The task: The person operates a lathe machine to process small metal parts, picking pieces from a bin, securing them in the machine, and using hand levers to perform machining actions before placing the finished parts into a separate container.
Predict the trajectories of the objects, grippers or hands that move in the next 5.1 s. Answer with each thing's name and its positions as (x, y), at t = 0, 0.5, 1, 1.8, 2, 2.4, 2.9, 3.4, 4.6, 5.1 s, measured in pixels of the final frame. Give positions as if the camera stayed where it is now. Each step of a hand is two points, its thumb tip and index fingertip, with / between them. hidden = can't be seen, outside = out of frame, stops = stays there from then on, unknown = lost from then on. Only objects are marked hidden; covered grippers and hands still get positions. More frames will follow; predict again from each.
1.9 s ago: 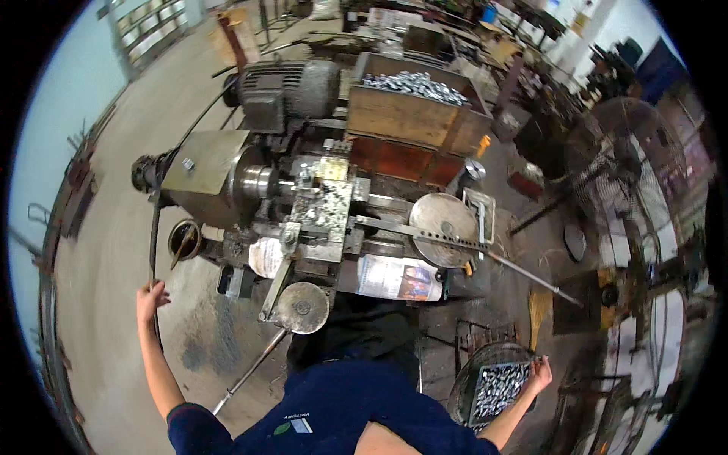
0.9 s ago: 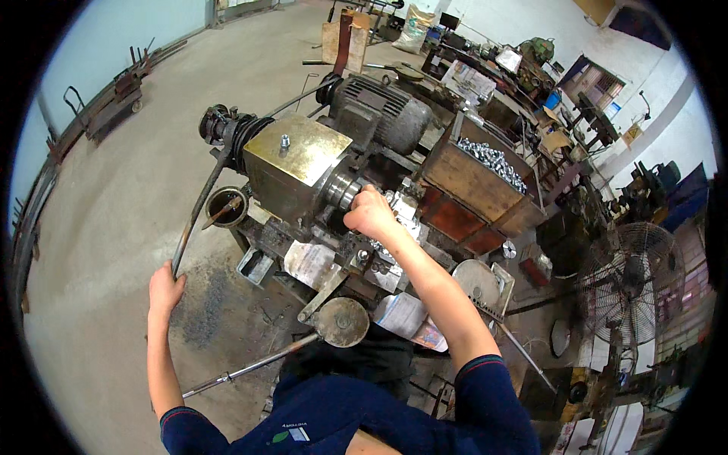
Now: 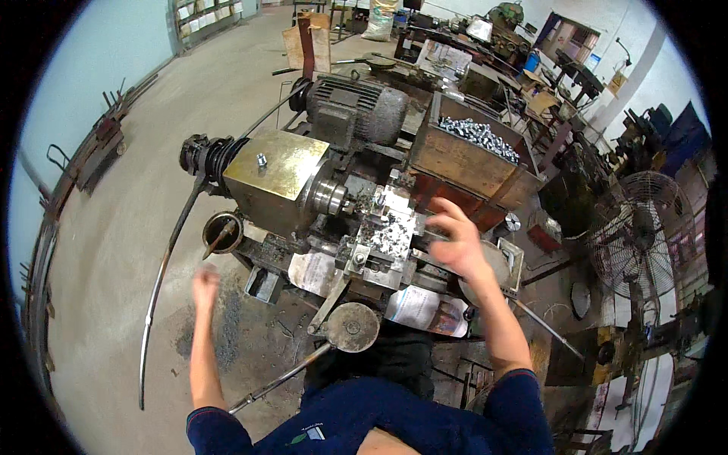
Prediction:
long bent metal clamp lever: (163, 267) (163, 267) (163, 267) (163, 267) (163, 267) (163, 267) (163, 267) (163, 267) (195, 247) (200, 221)
steel feed lever on round disc: (548, 329) (553, 332) (516, 367) (486, 373) (489, 371) (551, 337) stops
small black switch handle: (249, 280) (252, 273) (254, 276) (254, 276) (254, 276) (254, 272) (263, 277) stops
left hand: (215, 275)/(211, 269) (249, 280)/(249, 273) (233, 317)/(232, 310) (246, 299)/(245, 293) (242, 297)/(240, 290) (259, 277)/(253, 268) (265, 283)/(255, 281) (234, 266)/(233, 257) (198, 270)/(196, 267) (198, 257)/(196, 256)
right hand: (436, 246)/(431, 223) (540, 326)/(548, 310) (510, 378)/(519, 376) (478, 395)/(485, 395) (484, 392)/(490, 391) (547, 333)/(553, 330) (529, 330)/(545, 314) (396, 241)/(393, 221) (476, 193)/(479, 160) (548, 384)/(558, 375)

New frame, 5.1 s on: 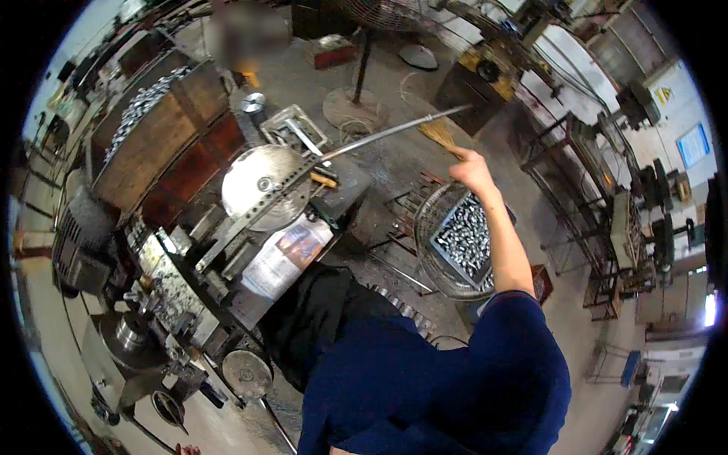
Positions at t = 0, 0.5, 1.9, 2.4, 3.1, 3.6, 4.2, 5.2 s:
long bent metal clamp lever: (154, 439) (150, 436) (156, 440) (174, 444) (191, 451) (197, 453) outside outside
steel feed lever on round disc: (398, 127) (398, 127) (398, 127) (398, 127) (398, 127) (398, 127) (398, 127) (401, 180)
small shiny metal part: hidden hidden hidden (405, 185) (131, 298) (137, 300) (144, 304) (144, 304)
left hand: (184, 449)/(185, 446) (176, 445)/(179, 443) (173, 444)/(174, 440) (182, 444)/(188, 444) outside outside (191, 444)/(185, 442) (237, 420)/(232, 417)
right hand: (453, 168)/(452, 150) (464, 221)/(467, 212) (462, 213)/(466, 208) (421, 195)/(408, 192) (154, 314)/(148, 306) (143, 322)/(140, 309) (150, 302)/(135, 295) (419, 185)/(421, 178)

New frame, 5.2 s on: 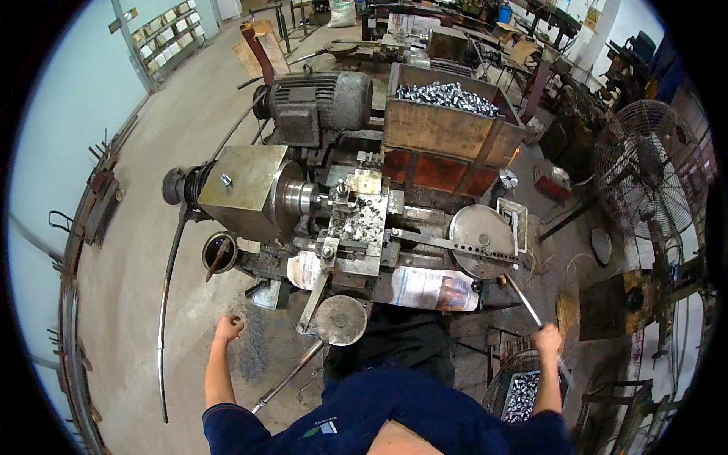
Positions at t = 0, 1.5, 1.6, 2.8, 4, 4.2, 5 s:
long bent metal clamp lever: (164, 296) (164, 296) (164, 296) (190, 283) (180, 248) stops
steel feed lever on round disc: (536, 320) (564, 283) (563, 281) (565, 288) stops
left hand: (241, 326)/(239, 319) (265, 296)/(255, 293) (264, 296)/(255, 293) (199, 313)/(191, 316) (194, 274)/(193, 277) (191, 277)/(191, 280) (187, 280)/(187, 283)
right hand: (539, 334)/(544, 330) (557, 284)/(565, 277) (555, 285)/(563, 276) (336, 211)/(340, 200) (560, 379)/(560, 377) (545, 386)/(548, 387) (534, 386)/(542, 384)

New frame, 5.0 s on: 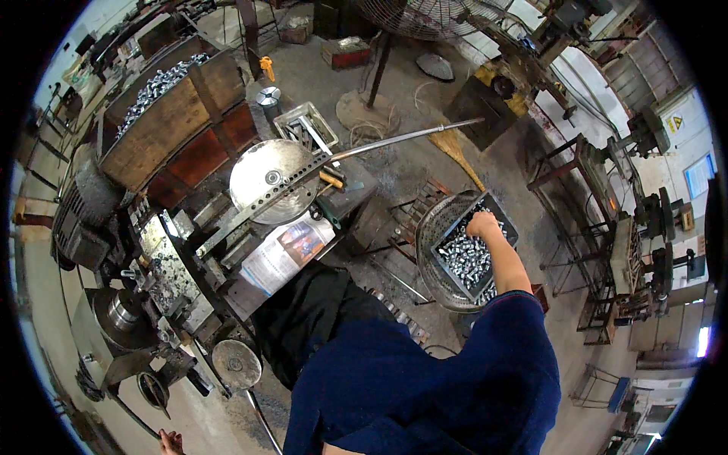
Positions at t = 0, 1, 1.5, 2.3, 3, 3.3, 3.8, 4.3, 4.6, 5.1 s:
long bent metal clamp lever: (139, 420) (141, 420) (156, 427) (169, 439) outside outside stops
steel feed lever on round disc: (409, 135) (409, 135) (409, 135) (409, 135) (409, 135) (409, 135) (409, 137) (415, 188) (400, 228) (393, 228)
small shiny metal part: hidden (469, 215) (206, 248) hidden hidden (143, 288) stops
left hand: (160, 430)/(165, 430) (158, 429)/(163, 429) (184, 437)/(176, 440) (203, 447)/(196, 452) outside (180, 423)/(175, 422) (201, 388)/(197, 385) (231, 413)/(226, 410) (228, 409)/(223, 405) (218, 400)/(212, 397)
right hand: (471, 234)/(477, 225) (472, 210)/(465, 210) (235, 258)/(217, 262) (132, 302)/(131, 287) (127, 308)/(126, 298) (156, 262)/(141, 253) (364, 145)/(356, 128) (423, 200)/(427, 190) (412, 252)/(417, 239) (409, 247)/(414, 240)

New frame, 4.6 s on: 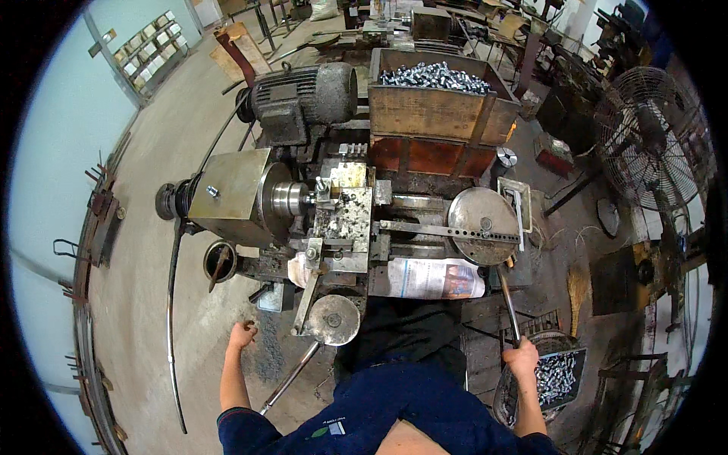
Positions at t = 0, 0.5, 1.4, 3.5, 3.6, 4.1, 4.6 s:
long bent metal clamp lever: (171, 316) (171, 316) (171, 316) (185, 273) (185, 270) (183, 268) (191, 276)
steel feed lever on round disc: (514, 328) (510, 324) (573, 263) stops
left hand: (255, 330)/(252, 324) (255, 318)/(252, 311) (269, 298)/(259, 296) (197, 304)/(198, 300) (207, 299)/(206, 297) (209, 296)/(203, 292) (206, 301)/(196, 289)
right hand: (511, 352)/(520, 346) (512, 346)/(517, 344) (565, 263)/(573, 255) (564, 291)/(565, 280) (573, 331)/(574, 325) (545, 366)/(552, 368) (549, 342)/(548, 335)

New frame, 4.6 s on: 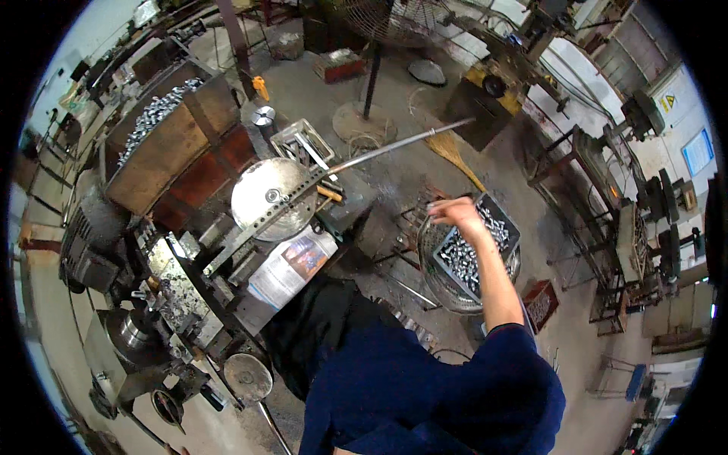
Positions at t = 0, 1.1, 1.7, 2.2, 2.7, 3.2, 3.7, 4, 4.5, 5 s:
long bent metal clamp lever: (157, 439) outside outside outside outside stops
steel feed lever on round disc: (404, 142) (404, 142) (404, 142) (404, 142) (404, 142) (398, 145) (415, 163) (402, 223) (395, 233) (415, 140)
small shiny metal part: (433, 210) (205, 354) (138, 299) (143, 303) (148, 308) stops
left hand: (182, 445)/(171, 442) (205, 358)/(208, 358) outside outside (191, 447)/(183, 448) (214, 400)/(210, 397) (239, 431)/(234, 428) (240, 427)/(236, 424) (226, 419)/(221, 416) (214, 396)/(206, 396)
right hand: (438, 223)/(431, 218) (238, 367)/(218, 359) (161, 313)/(154, 303) (146, 321)/(146, 310) (156, 311)/(142, 306) (333, 178)/(321, 163) (412, 179)/(413, 169) (413, 250)/(417, 238) (405, 257)/(410, 248) (400, 148)/(404, 140)

